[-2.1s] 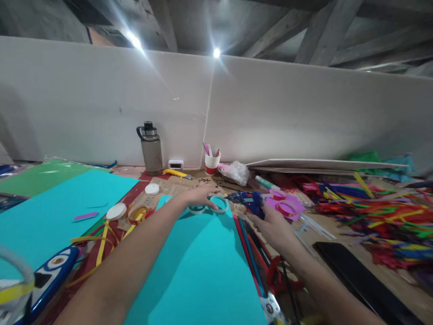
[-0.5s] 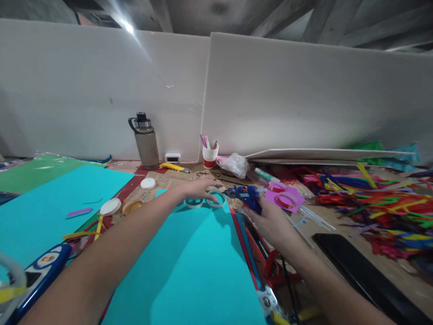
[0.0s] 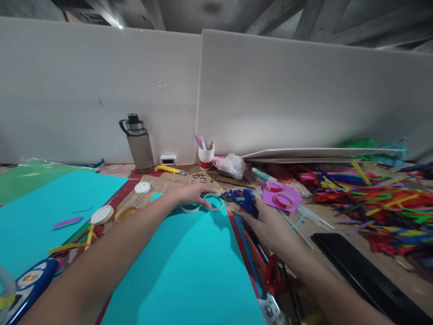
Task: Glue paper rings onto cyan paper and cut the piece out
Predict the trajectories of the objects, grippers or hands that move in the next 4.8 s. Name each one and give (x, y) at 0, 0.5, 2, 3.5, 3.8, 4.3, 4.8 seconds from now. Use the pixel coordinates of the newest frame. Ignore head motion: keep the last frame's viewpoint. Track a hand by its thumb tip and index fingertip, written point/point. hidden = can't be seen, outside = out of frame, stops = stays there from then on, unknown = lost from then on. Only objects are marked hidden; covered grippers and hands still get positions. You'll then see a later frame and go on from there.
blue hot glue gun: (242, 199) (240, 200) (238, 200) (228, 201) stops
right hand: (240, 207)/(240, 205) (239, 208)/(241, 208) (238, 208)/(238, 203) (233, 208)/(229, 203) (236, 209)/(232, 204) unknown

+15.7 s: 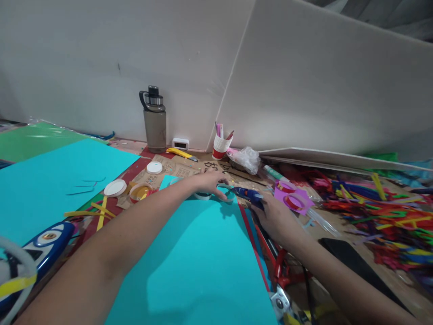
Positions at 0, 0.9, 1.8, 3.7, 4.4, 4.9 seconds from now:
left hand: (226, 200)/(228, 186) (225, 199)/(228, 184) (226, 197)/(228, 183) (227, 199)/(229, 184) (227, 199)/(228, 185) (229, 182)/(225, 182)

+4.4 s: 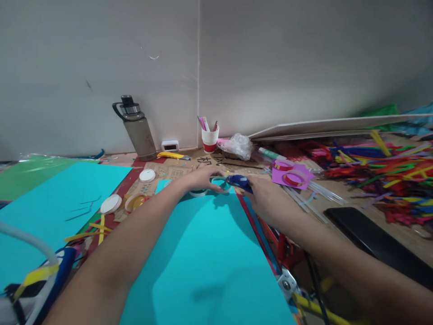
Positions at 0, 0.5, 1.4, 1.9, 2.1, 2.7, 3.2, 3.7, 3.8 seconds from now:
blue hot glue gun: (242, 181) (243, 181) (240, 182) (236, 178) (231, 173) (217, 167) (211, 161) (213, 173) (213, 173)
large cyan paper sheet: (204, 246) (204, 246) (201, 249) (197, 247) (195, 247) (189, 245) (212, 238) (211, 243) (210, 242)
white paper ring: (219, 185) (220, 185) (219, 187) (210, 181) (206, 179) (194, 171) (194, 178) (192, 181) (192, 181)
white paper ring: (198, 191) (198, 191) (196, 191) (187, 189) (183, 187) (170, 184) (176, 192) (173, 196) (173, 196)
red and white paper ring: hidden hidden (173, 193) (163, 194) (159, 194) (145, 195) (153, 206) (153, 211) (151, 210)
left hand: (223, 192)/(223, 177) (222, 175)/(219, 175) (202, 183)/(197, 179) unknown

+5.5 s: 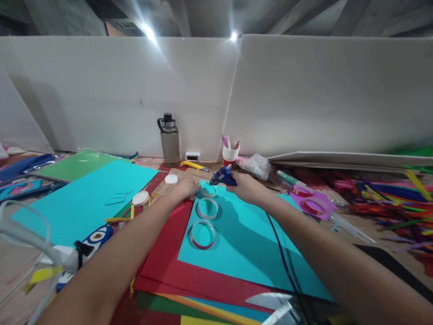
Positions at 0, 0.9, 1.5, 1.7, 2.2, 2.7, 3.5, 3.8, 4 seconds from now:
left hand: (201, 186)/(198, 193) (211, 197)/(212, 182) stops

